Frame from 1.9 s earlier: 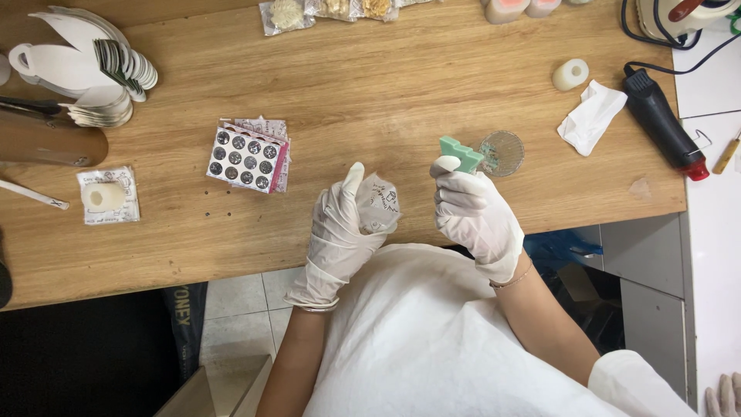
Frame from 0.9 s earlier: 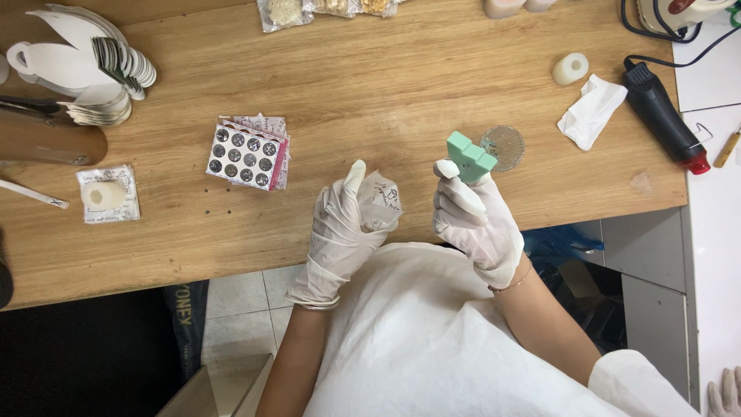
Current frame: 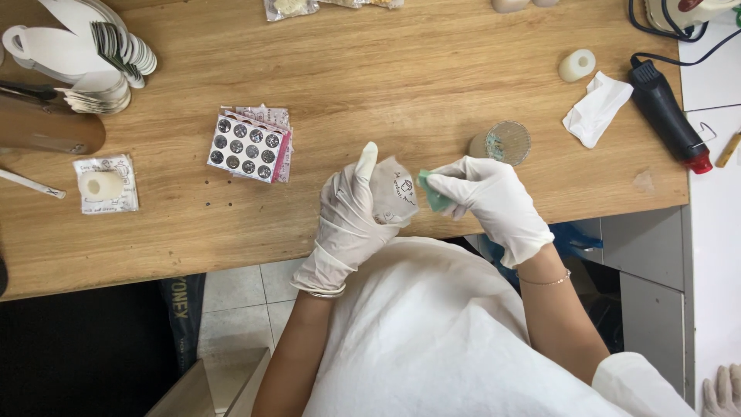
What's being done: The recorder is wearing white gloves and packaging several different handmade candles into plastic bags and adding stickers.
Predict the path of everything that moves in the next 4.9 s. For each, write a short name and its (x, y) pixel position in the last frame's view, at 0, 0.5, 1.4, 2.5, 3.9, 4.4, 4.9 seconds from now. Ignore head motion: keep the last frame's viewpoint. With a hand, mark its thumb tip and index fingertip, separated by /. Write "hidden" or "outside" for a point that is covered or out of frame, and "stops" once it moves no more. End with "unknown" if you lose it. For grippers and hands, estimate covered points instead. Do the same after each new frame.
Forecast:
green tree-shaped candle: (434, 191) (424, 191) (435, 183) (424, 174) (399, 186) (396, 214) (392, 203)
printed clear plastic bag: (394, 193) (410, 205) (415, 206) (415, 185) (419, 173) (410, 199) (411, 182)
left hand: (405, 217)/(365, 143) (405, 230)/(395, 151) (398, 231)/(396, 152) (386, 176)/(391, 162) (351, 159)/(396, 152) (415, 206)/(411, 174) (397, 200)/(396, 170)
right hand: (434, 177)/(431, 179) (425, 179)/(423, 181) (443, 162)/(442, 175) (449, 172)/(451, 180) (464, 178)/(466, 174) (430, 219)/(455, 211) (446, 170)/(464, 147)

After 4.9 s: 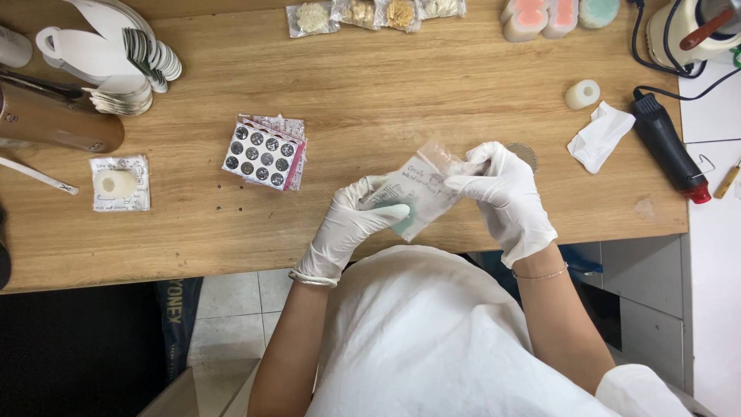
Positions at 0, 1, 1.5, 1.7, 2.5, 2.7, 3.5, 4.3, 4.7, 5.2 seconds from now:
green tree-shaped candle: (397, 212) (425, 209) (440, 200) (451, 192) (541, 138) (563, 89) outside outside stops
printed clear plastic bag: (417, 192) (435, 190) (447, 179) (458, 175) (532, 138) (556, 89) outside outside stops
left hand: (402, 209)/(402, 181) (404, 190)/(355, 123) (439, 211)/(428, 157) (436, 205)/(429, 159) (473, 179)/(450, 149) (487, 143)/(448, 108) (392, 189)/(374, 177) (404, 161)/(391, 151) (345, 125)/(278, 87) (333, 114)/(277, 60)
right hand: (452, 183)/(469, 162) (450, 171)/(456, 168) (460, 166)/(459, 172) (466, 162)/(466, 171) (520, 141)/(512, 113) (511, 131)/(502, 117) outside outside (378, 45)/(372, 46) (338, 61)/(341, 59)

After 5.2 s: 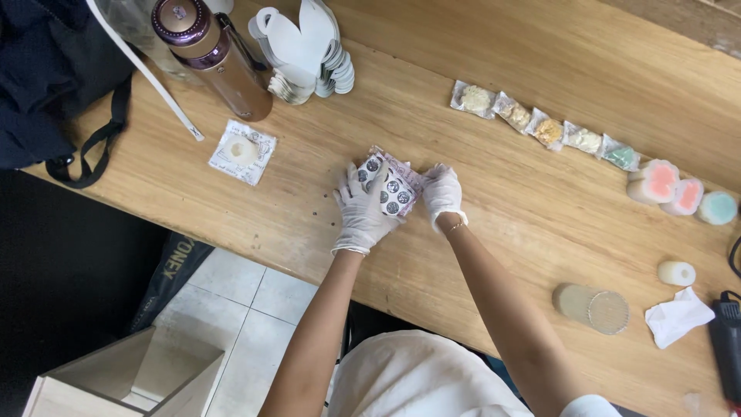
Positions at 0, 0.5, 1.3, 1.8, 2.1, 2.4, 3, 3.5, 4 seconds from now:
printed clear plastic bag: (411, 178) (479, 180) (496, 307) (555, 291) (589, 323) (593, 330) (501, 309) (503, 309) (531, 318)
blue heart-shaped candle: outside outside outside outside outside outside outside outside (729, 298)
left hand: (405, 222)/(385, 161) (421, 218)/(380, 164) (521, 291)/(518, 278) (541, 330)/(576, 228) (576, 364)/(629, 283) (565, 347)/(626, 294) (521, 339)/(482, 267) (507, 333)/(493, 266) (528, 342)/(528, 267)
right hand: (423, 177)/(426, 177) (515, 205)/(511, 210) (537, 291)/(535, 275) (569, 293)/(574, 309) (597, 316)/(587, 326) (637, 325)/(609, 303) outside outside outside

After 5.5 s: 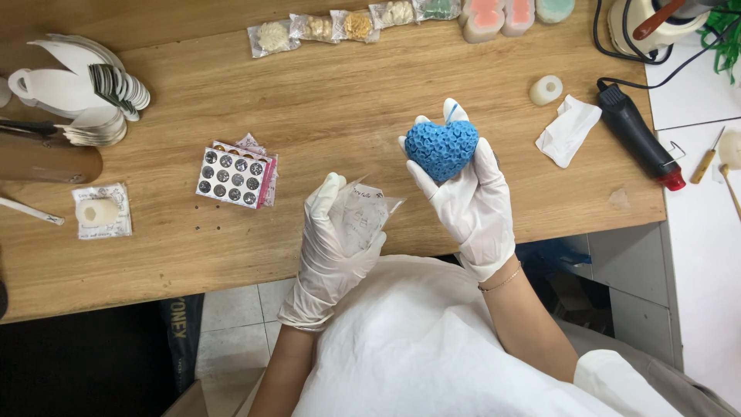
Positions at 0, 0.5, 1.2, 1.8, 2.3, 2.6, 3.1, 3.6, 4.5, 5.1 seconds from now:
printed clear plastic bag: (365, 215) (363, 217) (429, 201) (425, 206) (433, 203) (434, 192) (435, 188) stops
blue heart-shaped candle: (441, 149) (442, 159) (444, 182) (449, 196) (467, 187) (472, 176) stops
wooden-handled awl: (705, 162) (705, 162) (705, 162) (705, 162) (721, 158) (702, 116) (638, 162) (626, 164) (618, 169) (614, 174)
left hand: (380, 235)/(329, 176) (378, 238)/(329, 182) (421, 240)/(451, 177) (435, 214)/(433, 171) (433, 226)/(444, 176) (440, 219)/(447, 164) (439, 218)/(451, 163) (440, 216)/(453, 162) (439, 214)/(448, 161) (440, 207)/(453, 160)
right hand: (485, 141)/(452, 106) (478, 141)/(443, 126) (469, 186)/(459, 176) (712, 168)/(708, 174) (727, 145)/(714, 145) (663, 155)/(639, 137) (578, 177)/(554, 182) (569, 178)/(547, 183) (565, 176)/(545, 184) (563, 174)/(547, 180)

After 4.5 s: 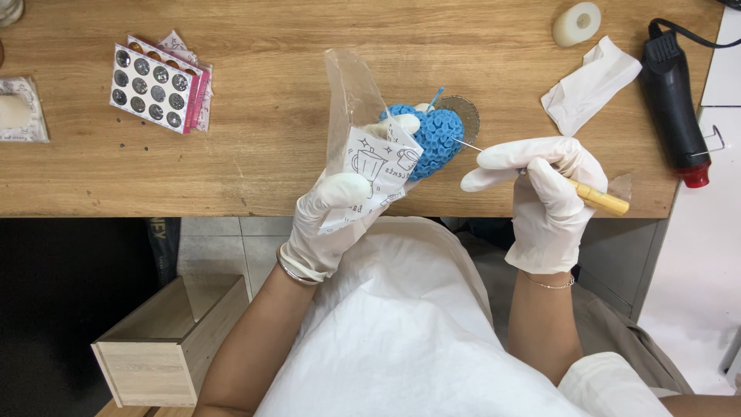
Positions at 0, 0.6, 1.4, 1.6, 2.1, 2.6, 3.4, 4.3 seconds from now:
printed clear plastic bag: (366, 151) (368, 147) (371, 146) (368, 144) (360, 161) (374, 151) (343, 164) (333, 184)
blue heart-shaped candle: (427, 140) (433, 140) (438, 140) (435, 138) (425, 141) (433, 144) (396, 149) (374, 167)
wooden-handled awl: (578, 190) (578, 191) (578, 194) (584, 196) (592, 160) (587, 162) (576, 166) (576, 166)
left hand: (362, 190)/(399, 118) (363, 182)/(406, 117) (368, 181)/(407, 111) (367, 180)/(406, 110) (359, 181)/(402, 128) (366, 180)/(408, 129) (319, 204)/(368, 122) (339, 222)/(299, 114)
right hand: (538, 164)/(516, 167) (539, 160)/(520, 163) (543, 165)/(516, 164) (551, 163)/(527, 162) (592, 160)/(607, 131) (562, 129)/(577, 102) (427, 129)/(405, 117) (402, 134)/(379, 119)

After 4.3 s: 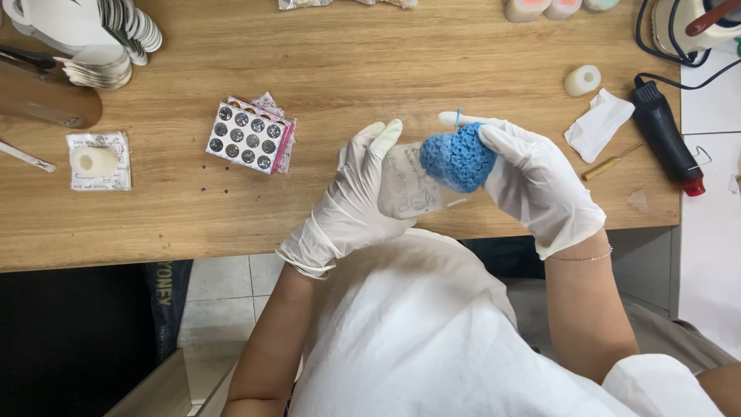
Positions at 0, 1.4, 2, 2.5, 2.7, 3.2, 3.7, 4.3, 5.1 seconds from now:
printed clear plastic bag: (415, 181) (428, 192) (431, 192) (407, 174) (389, 175) (378, 174) (363, 184) (392, 169) (462, 175)
blue heart-shaped candle: (457, 159) (430, 186) (420, 193) (393, 181) (379, 187) (373, 184) (360, 194) (397, 178) (460, 178)
left hand: (413, 218)/(393, 121) (409, 190)/(401, 159) (427, 202)/(421, 172) (362, 177)/(387, 156) (299, 173)/(371, 150) (350, 170)/(376, 159) (338, 169)/(363, 172) (344, 190)/(296, 103) (458, 204)/(460, 142)
right hand: (488, 126)/(457, 122) (451, 179)/(451, 162) (491, 180)/(474, 186) (482, 150)/(458, 136) (449, 154)/(452, 156) (422, 141)/(436, 132) (376, 193)/(380, 154) (424, 162)/(421, 158) (492, 144)/(496, 152)

